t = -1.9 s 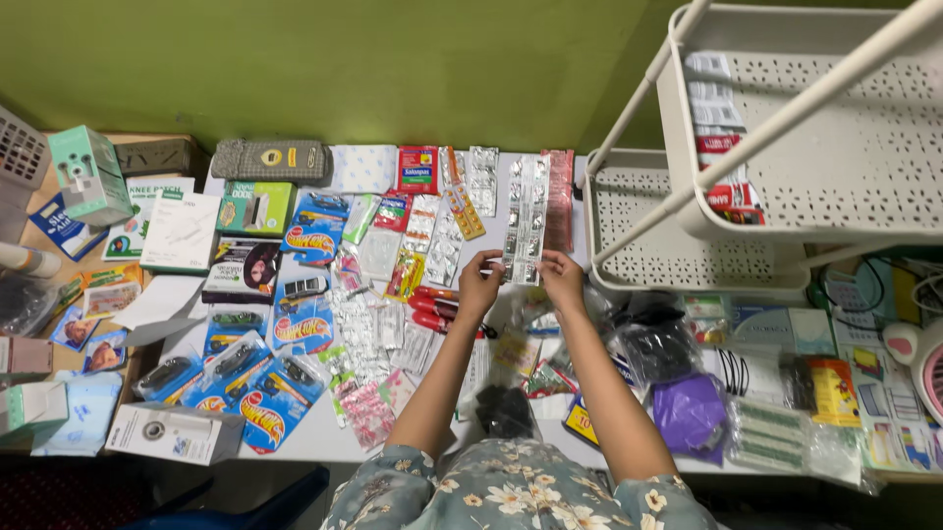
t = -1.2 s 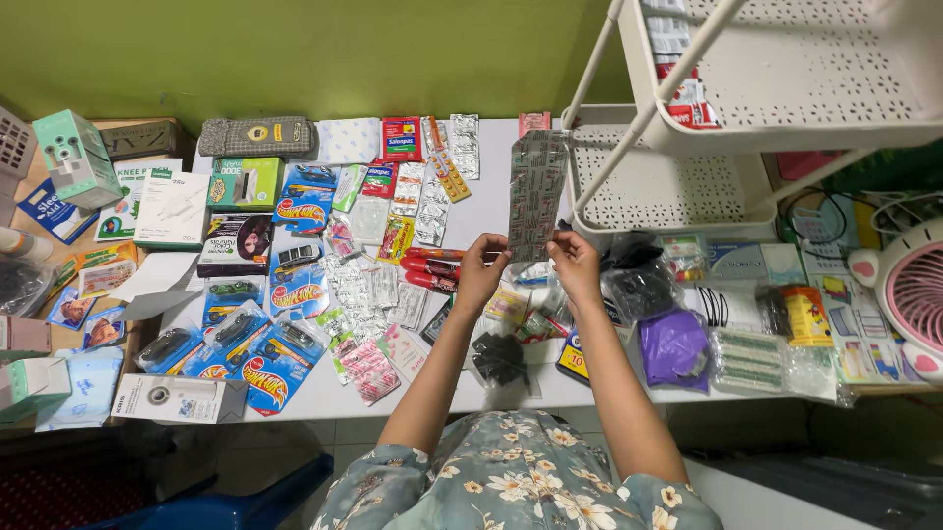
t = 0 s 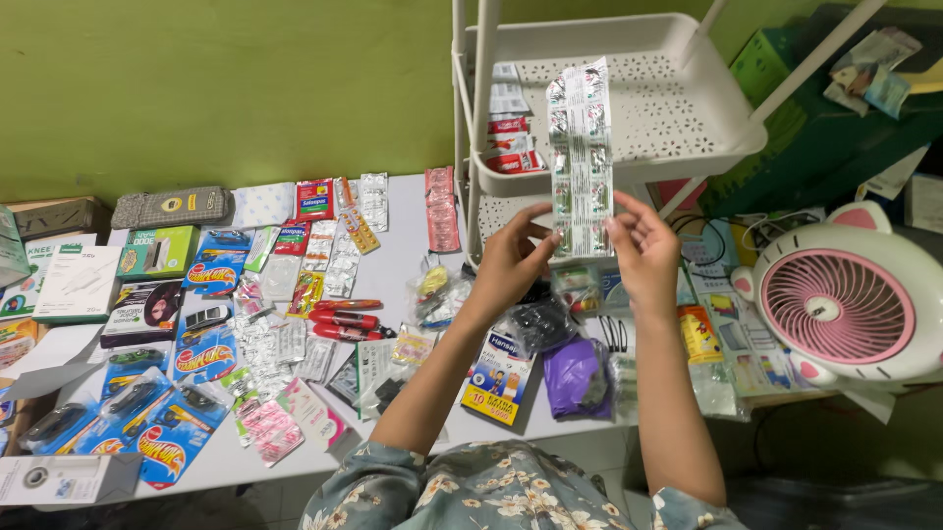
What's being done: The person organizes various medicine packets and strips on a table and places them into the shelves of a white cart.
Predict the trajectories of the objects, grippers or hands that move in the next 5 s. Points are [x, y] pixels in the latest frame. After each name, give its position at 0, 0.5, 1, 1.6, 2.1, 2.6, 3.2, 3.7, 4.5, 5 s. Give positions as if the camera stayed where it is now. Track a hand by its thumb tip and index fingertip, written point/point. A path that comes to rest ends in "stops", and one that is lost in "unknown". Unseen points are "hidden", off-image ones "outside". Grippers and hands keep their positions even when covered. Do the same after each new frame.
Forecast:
silver double-row medicine strip: [581, 159] [578, 108] [555, 121] stops
left hand: [557, 240]/[551, 207] [575, 154]/[576, 146] [553, 156]/[556, 154] [545, 156]/[537, 164] [547, 159]/[533, 174] [554, 149]/[559, 133] [491, 197]/[493, 181] [394, 247]/[398, 233] [397, 264]/[399, 257] [418, 256]/[420, 245]
right hand: [608, 223]/[613, 197] [616, 138]/[610, 129] [582, 145]/[582, 139] [581, 146]/[583, 166] [582, 143]/[575, 156] [587, 146]/[589, 140] [571, 194]/[568, 185] [479, 250]/[477, 241] [420, 276]/[420, 258] [433, 264]/[439, 249]

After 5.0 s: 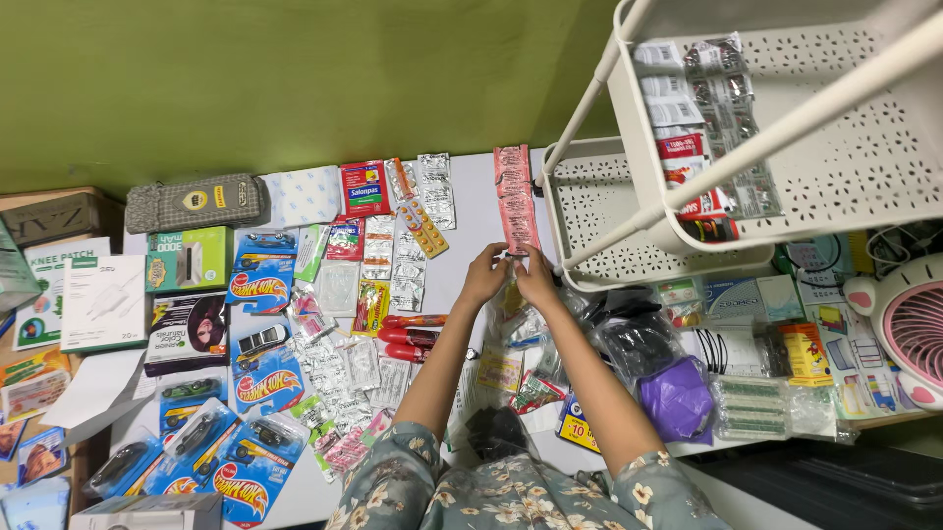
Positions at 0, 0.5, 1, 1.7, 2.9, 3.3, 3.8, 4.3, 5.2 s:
pink medicine strip: [516, 200] [513, 202] [510, 216] [508, 233] [546, 305] [590, 349] [699, 424] [783, 423] [928, 316]
left hand: [505, 259]/[505, 245] [510, 251]/[503, 237] [488, 254]/[486, 246] [486, 288]/[486, 275] [517, 377]/[518, 367] [560, 421]/[558, 408] [656, 494]/[650, 478] [722, 500]/[711, 479] [841, 427]/[829, 385]
right hand: [516, 264]/[522, 245] [517, 256]/[524, 235] [517, 258]/[527, 241] [525, 284]/[524, 272] [565, 369]/[563, 352] [609, 409]/[604, 391] [712, 484]/[705, 462] [772, 488]/[773, 465] [882, 401]/[885, 379]

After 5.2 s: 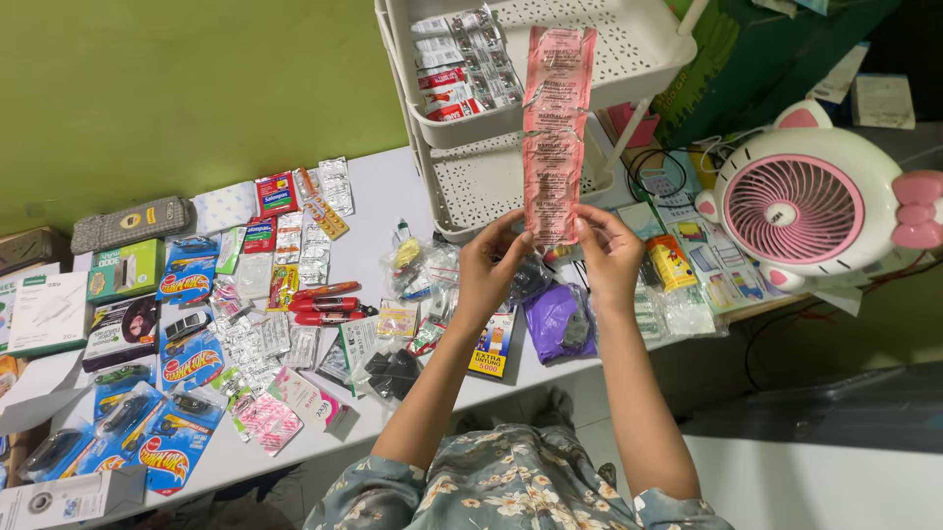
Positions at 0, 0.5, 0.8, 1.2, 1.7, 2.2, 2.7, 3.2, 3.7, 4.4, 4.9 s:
pink medicine strip: [556, 137] [565, 74] [567, 54] [553, 24] [542, 49] [539, 53] [537, 54] [536, 57] [536, 52] [538, 44] [538, 44]
left hand: [528, 235]/[523, 211] [557, 164]/[548, 130] [564, 124]/[561, 85] [565, 80]/[560, 67] [548, 89]/[551, 86] [555, 90]/[552, 87] [560, 88]/[559, 83] [553, 92]/[548, 99] [552, 88]/[542, 99] [560, 94]/[558, 80] [537, 139]/[537, 118]
right hand: [577, 222]/[578, 206] [600, 154]/[596, 134] [602, 114]/[599, 95] [591, 75]/[589, 60] [582, 78]/[577, 71] [576, 82]/[578, 84] [579, 81]/[578, 82] [581, 78]/[585, 104] [582, 72]/[587, 100] [589, 81]/[587, 67] [584, 122]/[576, 110]

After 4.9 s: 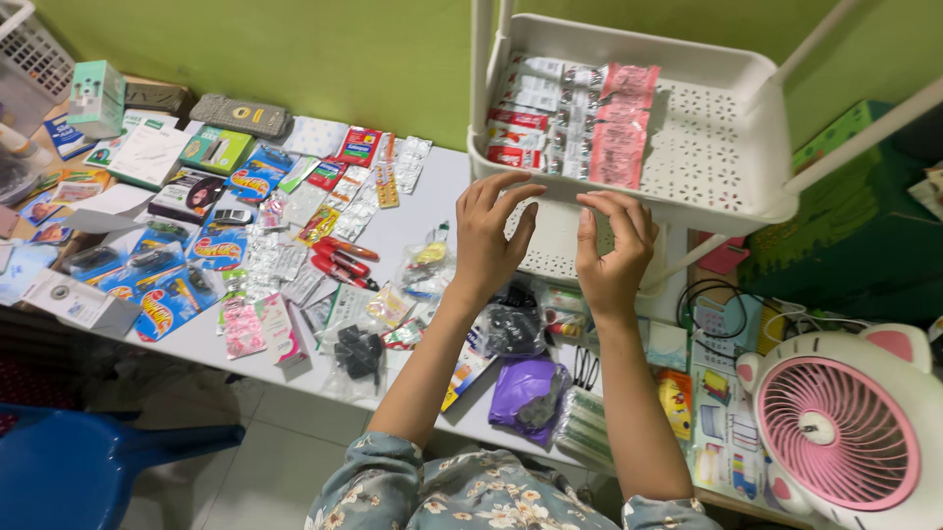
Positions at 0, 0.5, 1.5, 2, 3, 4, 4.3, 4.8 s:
silver foil strip with green print: [262, 261] [262, 261] [262, 261] [262, 261] [280, 256] [282, 258] [274, 244] [255, 238]
left hand: [534, 210]/[538, 190] [394, 234]/[396, 218] [294, 234]/[297, 223] [242, 230]/[246, 223] [274, 265]/[284, 260] [277, 266]/[292, 266] [268, 256]/[282, 255] [233, 239]/[239, 229]
right hand: [585, 216]/[582, 201] [441, 236]/[439, 224] [327, 236]/[328, 230] [271, 234]/[273, 230] [279, 274]/[285, 272] [283, 274]/[290, 268] [280, 268]/[285, 264] [274, 255]/[281, 257]

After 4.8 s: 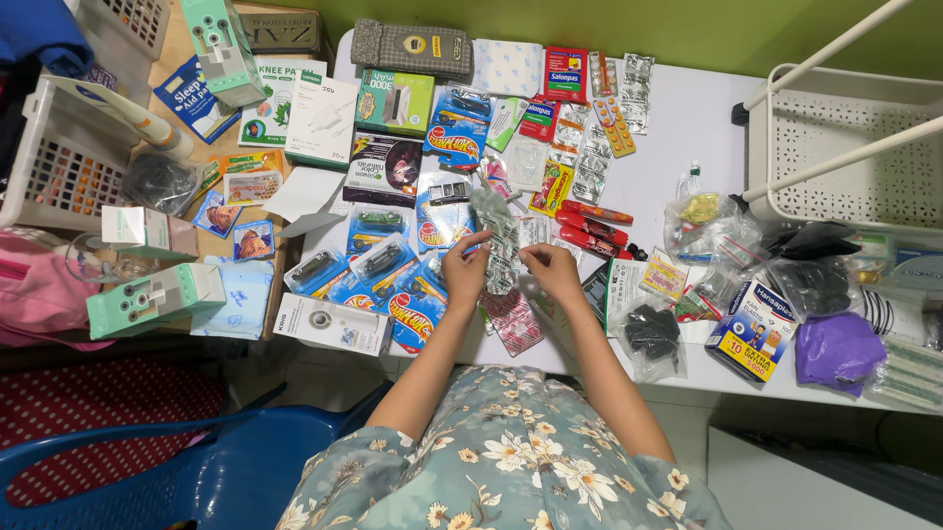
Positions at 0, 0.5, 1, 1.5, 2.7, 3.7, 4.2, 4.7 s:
silver foil strip with green print: [497, 238] [527, 225] [591, 246] [702, 324] outside outside outside outside
left hand: [486, 247]/[488, 234] [507, 249]/[498, 230] [561, 272]/[563, 269] [666, 352]/[665, 344] [900, 386]/[896, 373] outside outside outside
right hand: [522, 255]/[522, 253] [542, 261]/[543, 260] [600, 288]/[598, 284] [706, 373]/[703, 369] outside outside outside outside

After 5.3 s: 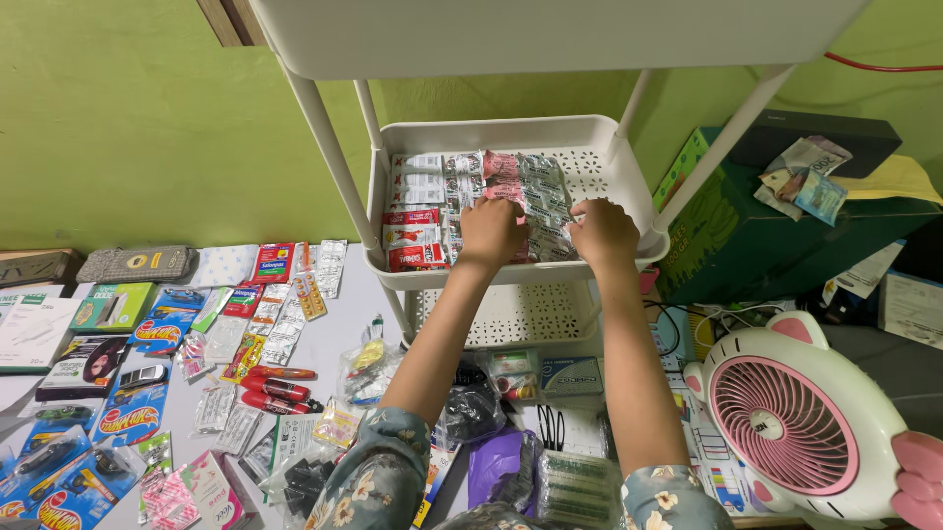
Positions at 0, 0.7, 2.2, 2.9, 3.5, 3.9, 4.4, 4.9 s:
left hand: [530, 233]/[520, 219] [534, 235]/[518, 230] [491, 311]/[488, 299] [360, 441]/[352, 424] outside outside [151, 471]/[154, 460] [160, 399]/[165, 391]
right hand: [569, 229]/[575, 216] [566, 237]/[567, 225] [512, 296]/[514, 291] [383, 412]/[384, 406] [271, 520]/[275, 510] [237, 506]/[242, 495] [224, 419]/[231, 413] [235, 380]/[245, 375]

